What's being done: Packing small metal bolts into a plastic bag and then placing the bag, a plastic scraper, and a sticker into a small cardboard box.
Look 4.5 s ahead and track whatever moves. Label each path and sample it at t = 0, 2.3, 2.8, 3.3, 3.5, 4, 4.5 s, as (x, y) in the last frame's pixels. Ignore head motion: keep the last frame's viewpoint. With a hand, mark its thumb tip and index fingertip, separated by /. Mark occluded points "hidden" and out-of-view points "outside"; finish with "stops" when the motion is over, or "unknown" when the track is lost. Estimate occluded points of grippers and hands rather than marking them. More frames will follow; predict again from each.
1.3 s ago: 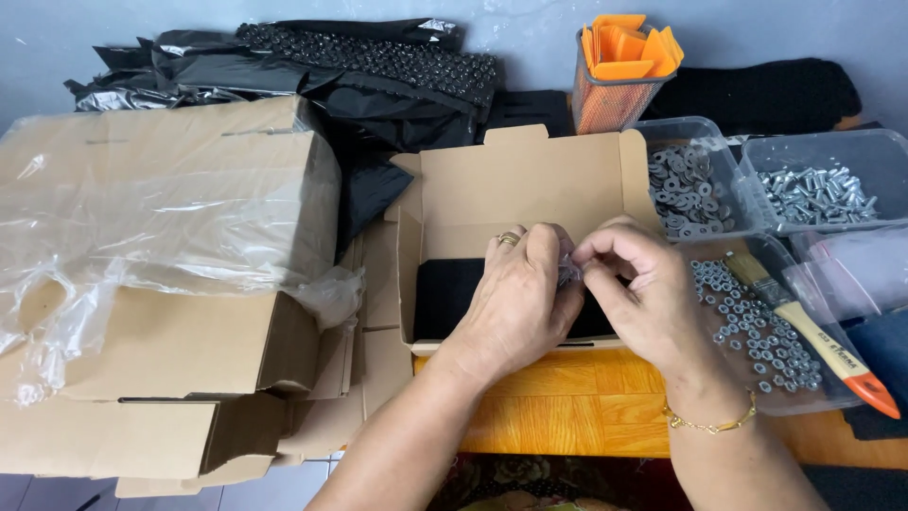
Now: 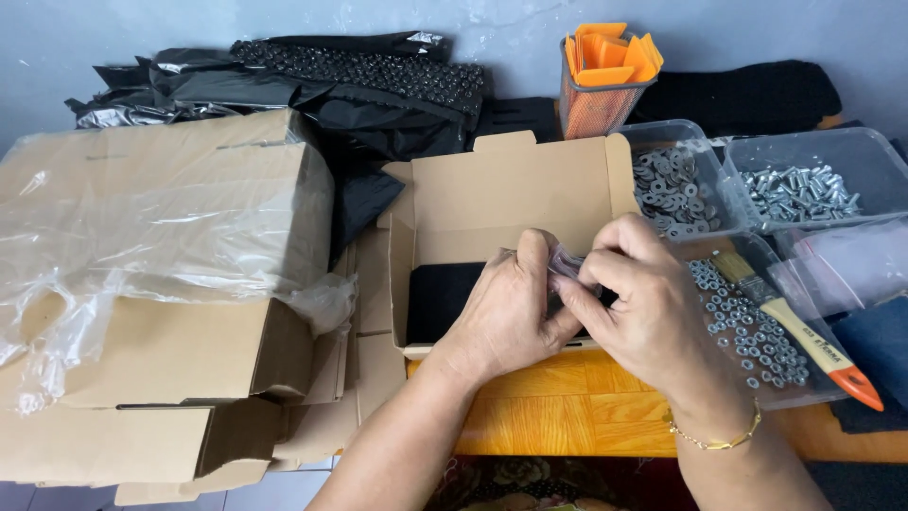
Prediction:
white NAWRI sticker: hidden hidden hidden (800, 322) (732, 315) (658, 294) (647, 299)
left hand: (574, 302)/(555, 263) (578, 283)/(537, 251) (578, 286)/(540, 255) (584, 285)/(538, 264) (585, 290)/(541, 265) stops

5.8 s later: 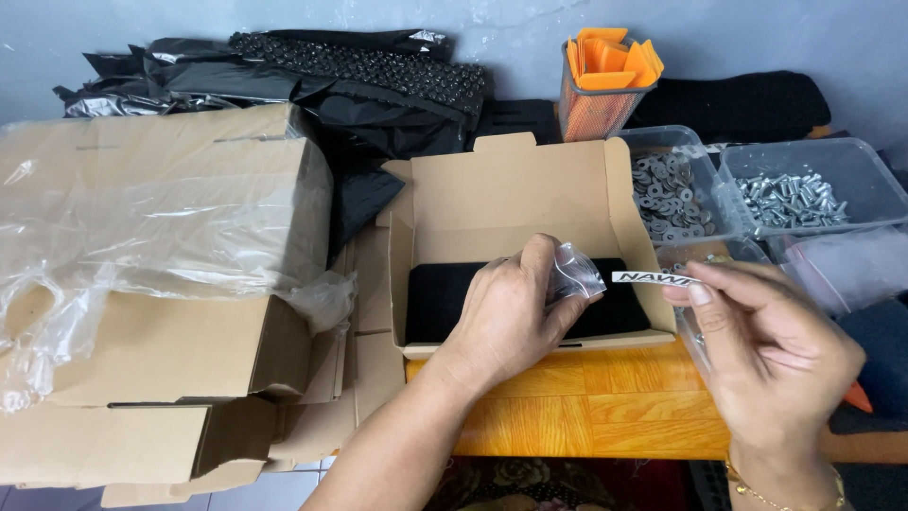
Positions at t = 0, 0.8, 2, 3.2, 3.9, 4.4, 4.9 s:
small clear zip bag of bolts: (575, 273) (576, 276) (572, 280) (582, 293) (567, 302) stops
white NAWRI sticker: (658, 280) (581, 289) (571, 289) (592, 284) (563, 300) stops
left hand: (591, 299)/(551, 267) (593, 302)/(557, 271) (590, 298)/(558, 273) (580, 284)/(579, 291) (566, 268)/(573, 272) (594, 312)/(592, 307) (598, 304)/(593, 310)
right hand: (690, 284)/(693, 265) (609, 287)/(601, 269) (591, 279)/(591, 273) (614, 284)/(610, 266) (581, 295)/(577, 269) (586, 282)/(589, 273) (592, 293)/(590, 285)

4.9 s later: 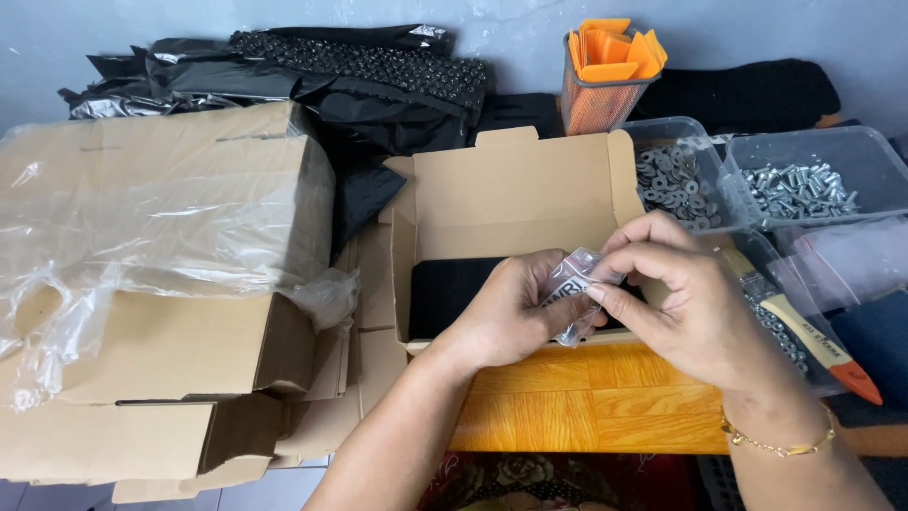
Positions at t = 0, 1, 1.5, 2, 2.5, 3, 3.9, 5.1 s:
small clear zip bag of bolts: (575, 294) (569, 303) (574, 288) (567, 270) (564, 274) (568, 281) (565, 278) (574, 280)
left hand: (600, 300)/(595, 306) (595, 295)/(590, 315) (582, 270)/(586, 285) (571, 248)/(577, 260) (569, 250)/(572, 257) (578, 267)/(581, 263) (571, 259)/(574, 258) (567, 266)/(573, 274)
right hand: (594, 289)/(592, 281) (580, 293)/(565, 277) (599, 274)/(601, 248) (594, 259)/(596, 257) (589, 265)/(590, 272) (588, 272)/(588, 275) (588, 268)/(586, 266) (579, 269)/(580, 279)

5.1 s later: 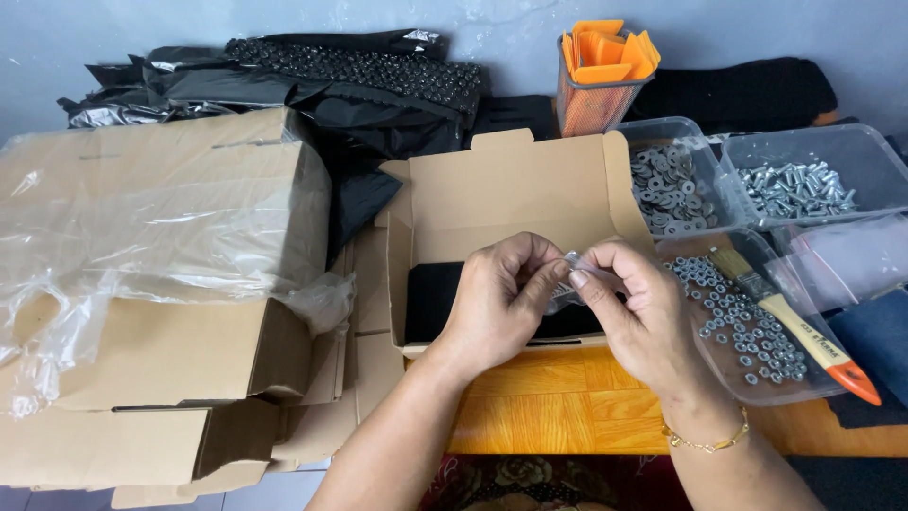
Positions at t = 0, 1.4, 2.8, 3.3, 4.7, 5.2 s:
small clear zip bag of bolts: (566, 280) (563, 288) (565, 286) (586, 273) (541, 279) (544, 275)
white NAWRI sticker: hidden hidden hidden (579, 279) (532, 271) (533, 272)
left hand: (559, 266)/(565, 274) (563, 277)/(563, 275) (564, 273)/(562, 270) (575, 287)/(568, 294) (499, 278)/(514, 261) (510, 277)/(509, 271)
right hand: (572, 269)/(573, 279) (572, 274)/(575, 281) (578, 278)/(582, 278) (621, 271)/(637, 243) (557, 280)/(550, 281) (570, 293)/(558, 275)

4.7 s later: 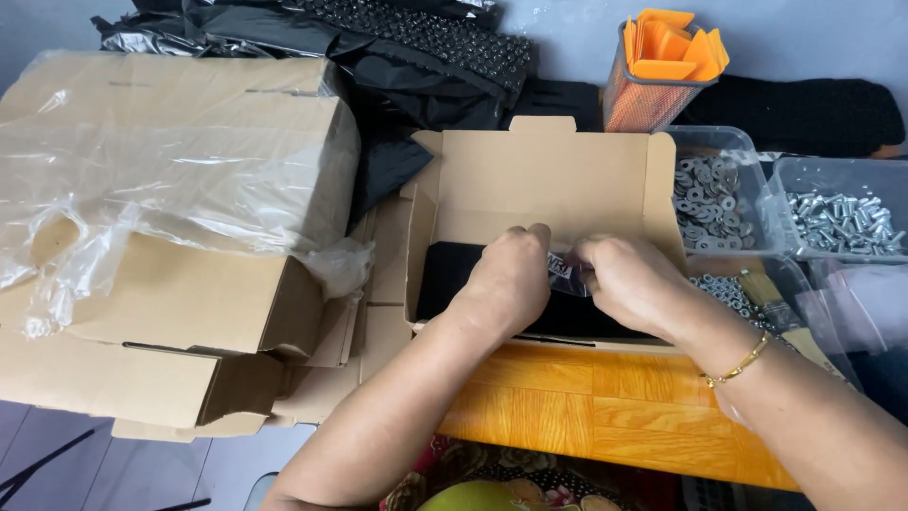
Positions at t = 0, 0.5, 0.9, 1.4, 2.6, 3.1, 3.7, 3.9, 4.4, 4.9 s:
small clear zip bag of bolts: (565, 274) (569, 273) (569, 270) (577, 269) (580, 264) (578, 266) (563, 260) stops
orange plastic scraper: hidden hidden hidden hidden (698, 53) (701, 47) (762, 77) (663, 227) (571, 290) (564, 300)
left hand: (520, 266)/(537, 252) (531, 267)/(531, 261) (530, 272)/(534, 266) (556, 279)/(547, 266) (573, 288)/(562, 271) (571, 291)/(560, 277) (556, 245)/(557, 231) (573, 247)/(566, 236) (518, 283)/(510, 286) (500, 305)/(507, 306)
right hand: (579, 277)/(571, 277) (590, 292)/(580, 272) (595, 297)/(599, 289) (623, 277)/(623, 248) (700, 34)/(719, 46) (720, 7)/(733, 49) (846, 31)/outside (726, 225)/(720, 161) (618, 295)/(595, 276) (597, 318)/(589, 287)

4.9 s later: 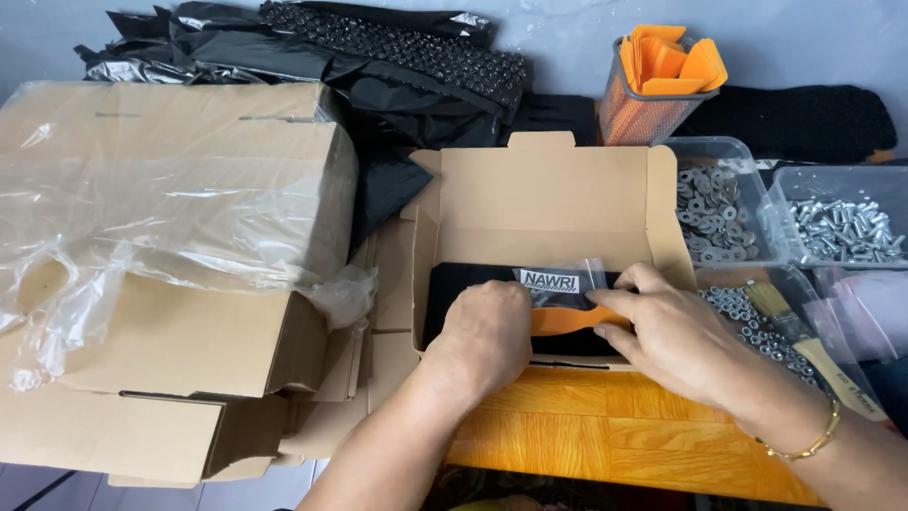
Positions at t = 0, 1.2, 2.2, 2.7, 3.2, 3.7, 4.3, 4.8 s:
left hand: (503, 329)/(511, 329) (557, 340)/(534, 281) (543, 338)/(530, 289) (553, 334)/(529, 282) (551, 333)/(531, 282) (548, 331)/(533, 283) (549, 311)/(522, 268) (473, 239)/(427, 201)
right hand: (602, 338)/(592, 306) (609, 344)/(613, 314) (604, 339)/(603, 318) (603, 358)/(627, 348) (620, 379)/(626, 359) (655, 296)/(666, 256) (668, 251)/(668, 231) (691, 261)/(665, 253)

